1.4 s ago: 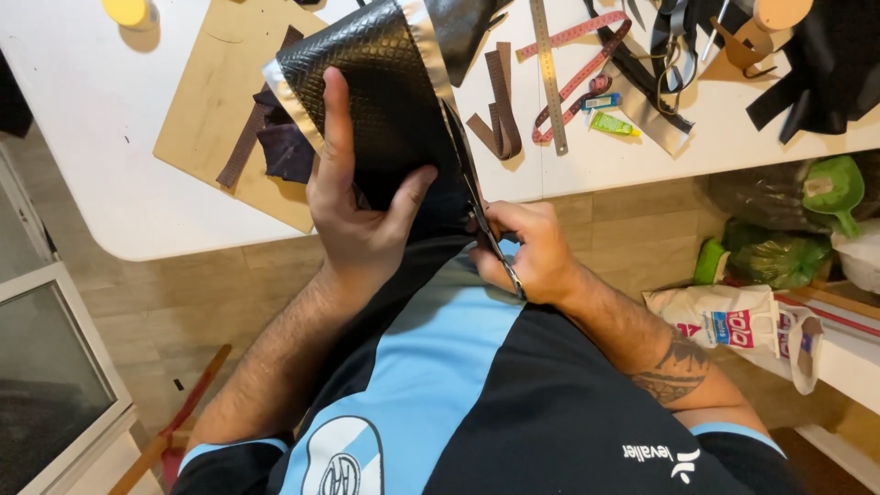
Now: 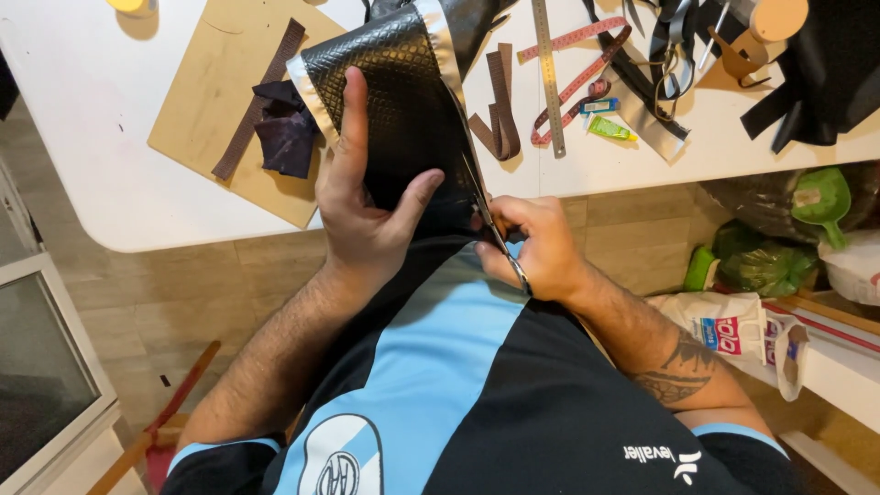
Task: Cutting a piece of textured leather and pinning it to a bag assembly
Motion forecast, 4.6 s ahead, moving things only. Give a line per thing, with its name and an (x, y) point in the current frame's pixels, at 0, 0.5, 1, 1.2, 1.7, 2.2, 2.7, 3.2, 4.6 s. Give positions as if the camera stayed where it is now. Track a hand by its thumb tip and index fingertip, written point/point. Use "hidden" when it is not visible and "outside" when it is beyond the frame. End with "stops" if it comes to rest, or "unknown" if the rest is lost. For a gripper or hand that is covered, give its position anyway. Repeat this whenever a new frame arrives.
black textured leather bag assembly: (392, 113) (397, 111) (399, 108) (406, 117) (414, 122) (420, 128) (405, 89) (413, 100) (431, 120)
large metal scissors: (481, 203) (482, 200) (488, 184) (487, 187) (493, 191) (495, 195) (490, 197) (499, 199) (507, 196)
left hand: (439, 165)/(347, 83) (442, 165)/(352, 84) (445, 169)/(363, 74) (451, 173)/(369, 86) (460, 181)/(382, 103) (454, 197)/(369, 102) (424, 123)/outside (449, 154)/(377, 38) (465, 185)/(420, 105)
right hand: (481, 247)/(478, 229) (484, 242)/(479, 232) (490, 238)/(482, 220) (481, 236)/(490, 228) (488, 229)/(507, 227) (486, 230)/(512, 232) (491, 245)/(485, 229) (501, 250)/(495, 230) (504, 237)/(500, 221)

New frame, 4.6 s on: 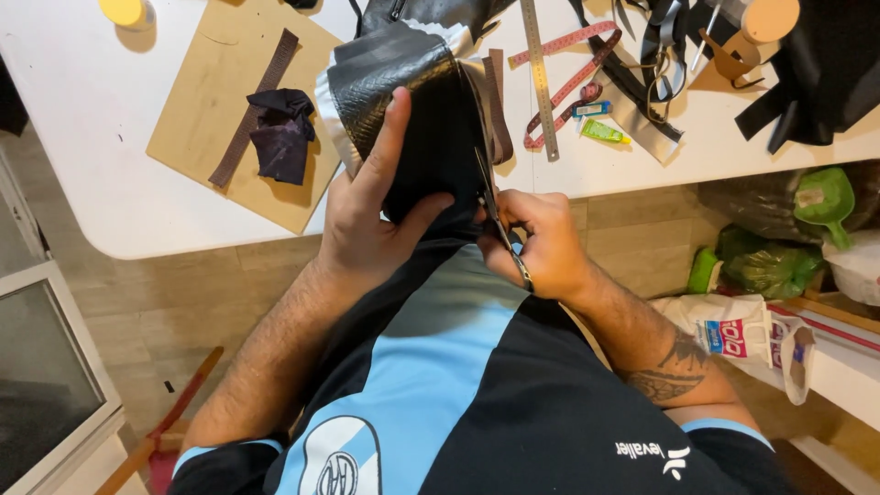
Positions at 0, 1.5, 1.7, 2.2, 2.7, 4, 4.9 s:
black textured leather bag assembly: (410, 124) (393, 77) (389, 79) (387, 80) (393, 105) (406, 98) (420, 105)
large metal scissors: (491, 198) (484, 197) (483, 196) (482, 195) (471, 198) (485, 197) (492, 184)
left hand: (447, 188)/(395, 109) (433, 134)/(369, 24) (429, 133)/(369, 31) (430, 138)/(373, 38) (394, 93)/outside (429, 147)/(368, 93) (447, 158)/(389, 102)

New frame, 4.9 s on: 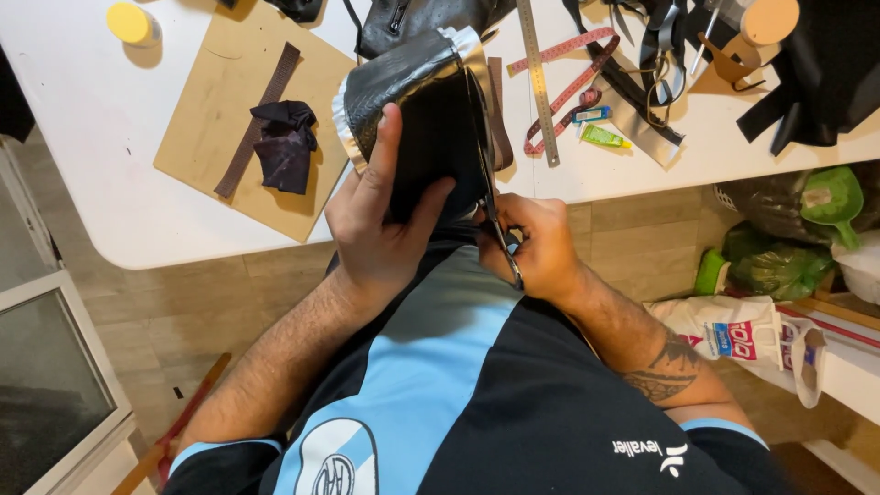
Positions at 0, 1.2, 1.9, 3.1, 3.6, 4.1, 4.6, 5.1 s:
black textured leather bag assembly: (415, 121) (401, 109) (412, 124) (389, 101) (395, 100) (404, 109) (404, 108) (405, 143)
large metal scissors: (490, 195) (486, 214) (489, 208) (476, 208) (484, 202) (483, 205) (483, 203) (476, 206)
left hand: (443, 171)/(383, 121) (433, 158)/(357, 57) (440, 171)/(366, 79) (409, 122)/(343, 31) (429, 144)/(364, 78) (432, 151)/(368, 86) (435, 153)/(363, 85) (396, 111)/(331, 6)
right hand: (490, 236)/(483, 223) (488, 261)/(481, 240) (489, 250)/(484, 234) (485, 253)/(480, 244) (487, 249)/(479, 233) (485, 239)/(482, 235) (483, 236)/(480, 229) (481, 248)/(481, 237)

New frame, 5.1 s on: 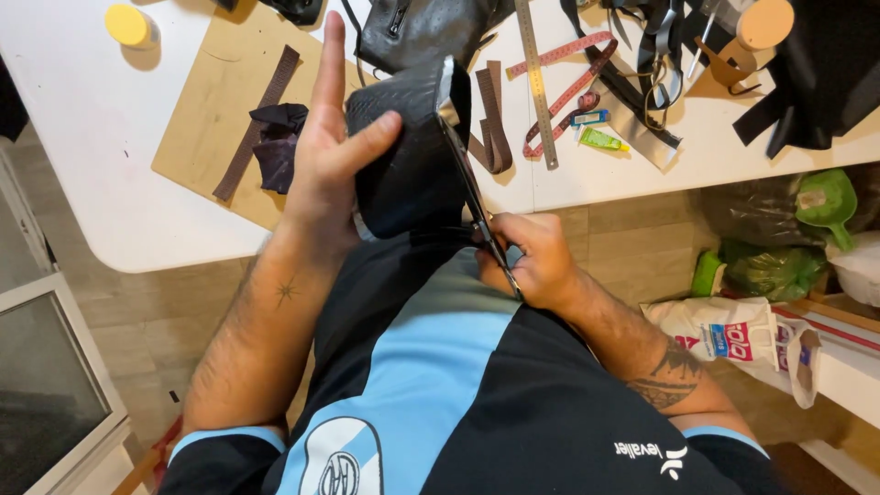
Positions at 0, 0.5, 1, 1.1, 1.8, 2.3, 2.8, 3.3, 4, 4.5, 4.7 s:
black textured leather bag assembly: (408, 148) (402, 127) (414, 142) (414, 142) (414, 151) (392, 133) (402, 128) (413, 137) (414, 128) (417, 136) (425, 141)
large metal scissors: (477, 210) (488, 216) (491, 214) (490, 213) (483, 212) (487, 215) (492, 209) (495, 208) (496, 204) (504, 201) (505, 200)
left hand: (400, 117)/(335, 11) (434, 154)/(332, 63) (435, 164)/(345, 82) (436, 164)/(347, 84) (400, 136)/(383, 79) (409, 127)/(291, 14) (438, 163)/(347, 91) (441, 164)/(358, 94) (447, 163)/(422, 112) (463, 182)/(449, 137) (465, 182)/(451, 139)
right hand: (482, 251)/(482, 241) (493, 263)/(494, 249) (491, 253)/(485, 239) (492, 253)/(485, 242) (486, 249)/(484, 240) (494, 257)/(491, 247) (496, 254)/(484, 232) (492, 246)/(489, 235) (495, 245)/(487, 229) (499, 235)/(491, 221) (499, 238)/(495, 222)

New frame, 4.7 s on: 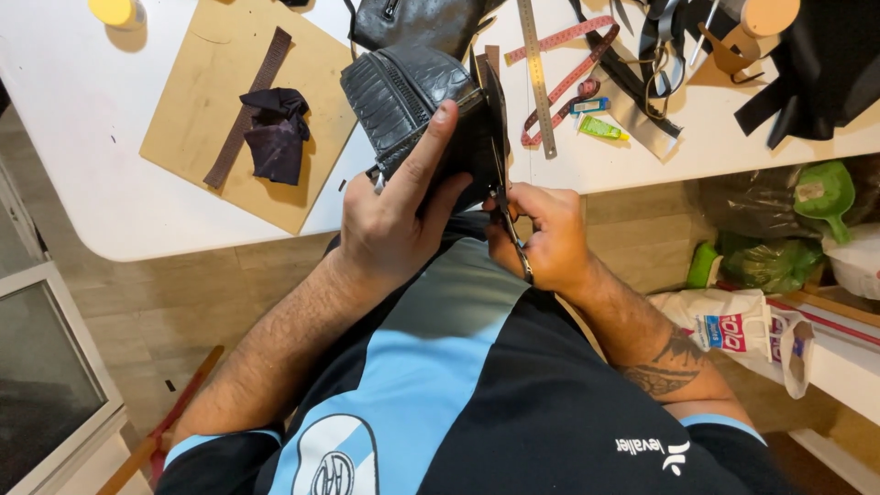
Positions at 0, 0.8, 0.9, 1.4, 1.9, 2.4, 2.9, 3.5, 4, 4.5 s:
black textured leather bag assembly: (418, 124) (427, 126) (427, 130) (423, 150) (373, 217) (370, 179) (331, 168) (357, 138) (351, 133) (347, 140)
large metal scissors: (502, 187) (502, 185) (499, 186) (584, 122) (459, 111) (438, 97) (451, 122) (436, 203) (434, 197) (433, 197)
left hand: (460, 167)/(445, 121) (459, 169)/(453, 126) (459, 173)/(454, 128) (442, 198)/(443, 136) (391, 240)/(457, 82) (318, 231)/(277, 141) (344, 158)/(276, 91) (386, 159)/(322, 81) (379, 153)/(313, 82) (376, 156)/(300, 77)
right hand: (495, 226)/(491, 210) (495, 226)/(493, 214) (489, 222)/(489, 210) (528, 180)/(530, 164) (441, 185)/(419, 150) (395, 167)/(403, 134) (411, 190)/(415, 159) (423, 245)/(433, 225) (432, 238)/(429, 223) (435, 238)/(432, 228)

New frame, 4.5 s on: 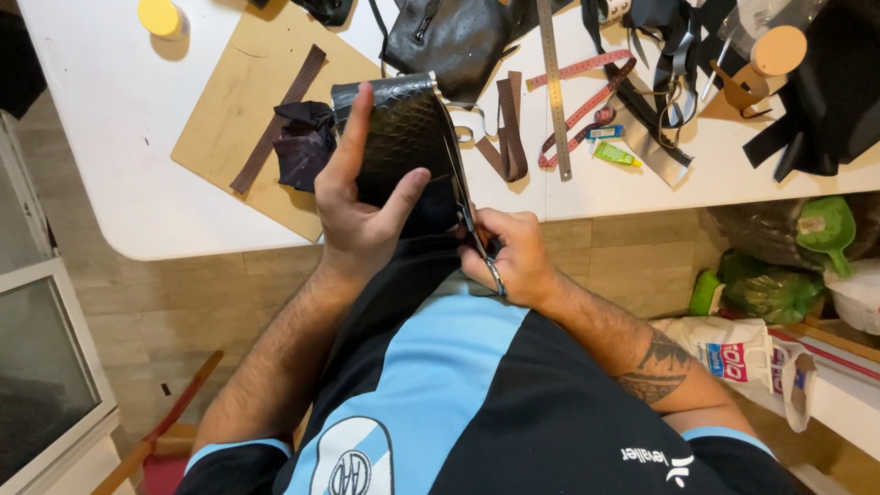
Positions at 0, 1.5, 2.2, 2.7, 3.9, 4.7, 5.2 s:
black textured leather bag assembly: (396, 151) (412, 128) (428, 137) (434, 139) (420, 125) (432, 123) (448, 130)
large metal scissors: (465, 209) (485, 210) (493, 206) (494, 202) (493, 211) (497, 205) (507, 203)
left hand: (421, 167)/(359, 92) (439, 163)/(388, 90) (448, 175)/(408, 103) (456, 182)/(420, 116) (441, 144)/(391, 65) (454, 153)/(411, 86) (469, 175)/(434, 104)
right hand: (465, 249)/(462, 238) (485, 251)/(484, 244) (488, 249)/(486, 237) (481, 240)/(493, 236) (498, 261)/(493, 245) (502, 248)/(497, 235) (507, 246)/(502, 235)

